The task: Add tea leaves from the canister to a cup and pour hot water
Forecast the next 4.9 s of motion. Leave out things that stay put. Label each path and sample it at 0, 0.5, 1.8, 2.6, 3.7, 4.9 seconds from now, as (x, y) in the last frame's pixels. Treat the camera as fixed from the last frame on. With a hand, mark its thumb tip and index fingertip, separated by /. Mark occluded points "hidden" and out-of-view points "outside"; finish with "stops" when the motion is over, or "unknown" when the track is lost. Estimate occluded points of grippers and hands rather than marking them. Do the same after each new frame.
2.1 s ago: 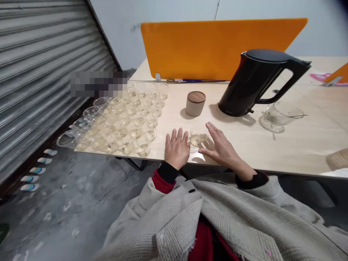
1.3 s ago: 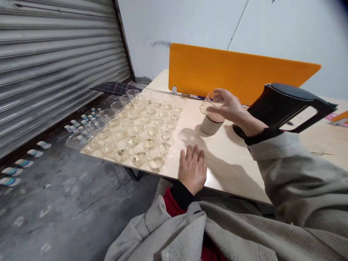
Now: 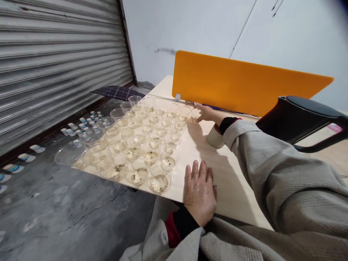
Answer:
clear plastic cup: hidden hidden hidden hidden outside (242, 170)
beige ceramic tea canister: (215, 137) (215, 137) (226, 139) (230, 139) stops
round wooden lid: (224, 128) (224, 128) (231, 131) (234, 131) stops
right hand: (193, 124)/(191, 108) (213, 116)/(213, 102) (225, 144)/(220, 124) outside outside (248, 175)/(240, 176)

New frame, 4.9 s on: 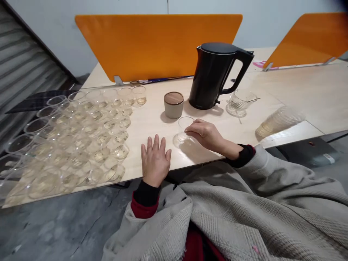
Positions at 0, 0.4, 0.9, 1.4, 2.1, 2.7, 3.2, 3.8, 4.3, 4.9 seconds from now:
beige ceramic tea canister: (174, 107) (174, 107) (173, 107) (186, 96) (187, 151) (187, 152) (189, 149) (188, 149) (190, 149) (192, 150)
round wooden lid: (173, 98) (173, 98) (174, 98) (190, 85) (190, 146) (189, 147) (218, 123) (218, 129) stops
long golden spoon: (247, 102) (247, 102) (247, 102) (247, 102) (247, 102) (247, 102) (247, 102) (247, 102) (254, 97) (208, 141)
left hand: (168, 150)/(164, 139) (168, 150)/(164, 138) (168, 150)/(164, 139) (168, 151)/(165, 139) (184, 165)/(173, 144) (197, 161)/(181, 140) (197, 162)/(179, 140) (196, 160)/(179, 139) (200, 163)/(180, 139) (201, 164)/(180, 140)
right hand: (187, 131)/(184, 134) (180, 135)/(176, 135) (169, 107)/(172, 86) (183, 99)/(184, 74) (184, 162)/(184, 133) (180, 158)/(183, 133) (210, 130)/(216, 112) (245, 100)/(256, 96) (266, 95)/(262, 95) (223, 139)/(222, 147)

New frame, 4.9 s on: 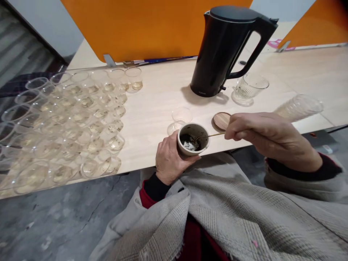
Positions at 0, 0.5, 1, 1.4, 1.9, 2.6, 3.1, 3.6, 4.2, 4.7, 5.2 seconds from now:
long golden spoon: (214, 136) (196, 136) hidden hidden hidden (195, 117) (198, 99) (197, 96) (262, 79) (254, 85) (254, 85)
left hand: (201, 157)/(180, 131) (203, 157)/(180, 130) (202, 154)/(181, 129) (209, 154)/(185, 131) (204, 153)/(179, 130) (203, 153)/(177, 130) (202, 153)/(177, 131) (201, 153)/(176, 130) (199, 151)/(176, 129) (201, 151)/(177, 130) (203, 154)/(177, 132)
right hand: (233, 134)/(230, 142) (206, 139)/(209, 145) (188, 137)/(200, 140) (185, 140)/(197, 143) (195, 134)/(206, 139) (217, 87)/(220, 99) (239, 72)/(233, 88) (237, 84)/(227, 95) (273, 69)/(265, 75) (246, 96)/(255, 85) (215, 129)/(215, 107)

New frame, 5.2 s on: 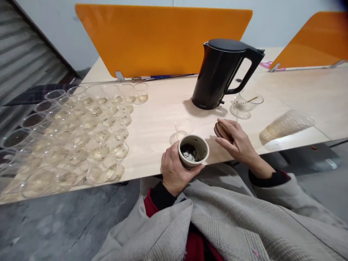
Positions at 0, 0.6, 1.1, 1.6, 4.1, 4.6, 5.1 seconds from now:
beige ceramic tea canister: (193, 152) (190, 156) (189, 155) (202, 127) (175, 104) stops
round wooden lid: (223, 131) (191, 153) (191, 152) (217, 118) (175, 94) stops
black electric kettle: (217, 75) (217, 75) (217, 75) (217, 75) (234, 102) (251, 128) (246, 134)
left hand: (205, 163)/(180, 141) (201, 161)/(181, 142) (201, 162)/(181, 142) (181, 154)/(176, 145) (211, 162)/(208, 146) (242, 152)/(222, 130) (246, 159)/(226, 138)
right hand: (215, 140)/(215, 119) (185, 171)/(175, 139) (183, 170)/(175, 138) (200, 132)/(199, 99) (277, 91)/(286, 93) (304, 98)/(319, 107) (266, 96)/(274, 95)

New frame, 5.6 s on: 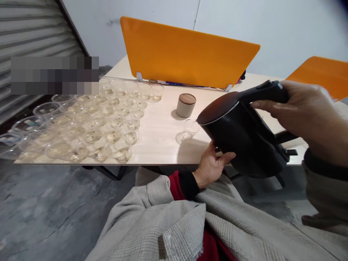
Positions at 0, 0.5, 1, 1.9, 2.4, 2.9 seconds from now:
black electric kettle: (243, 135) (245, 135) (242, 134) (227, 103) (223, 94) (225, 93)
left hand: (240, 152)/(227, 141) (242, 153)/(228, 140) (239, 152)/(228, 141) (179, 128)/(174, 114) (176, 134)/(173, 126) (176, 134)/(172, 126)
right hand: (250, 105)/(260, 104) (258, 106)/(270, 108) (251, 105)/(262, 105) unknown

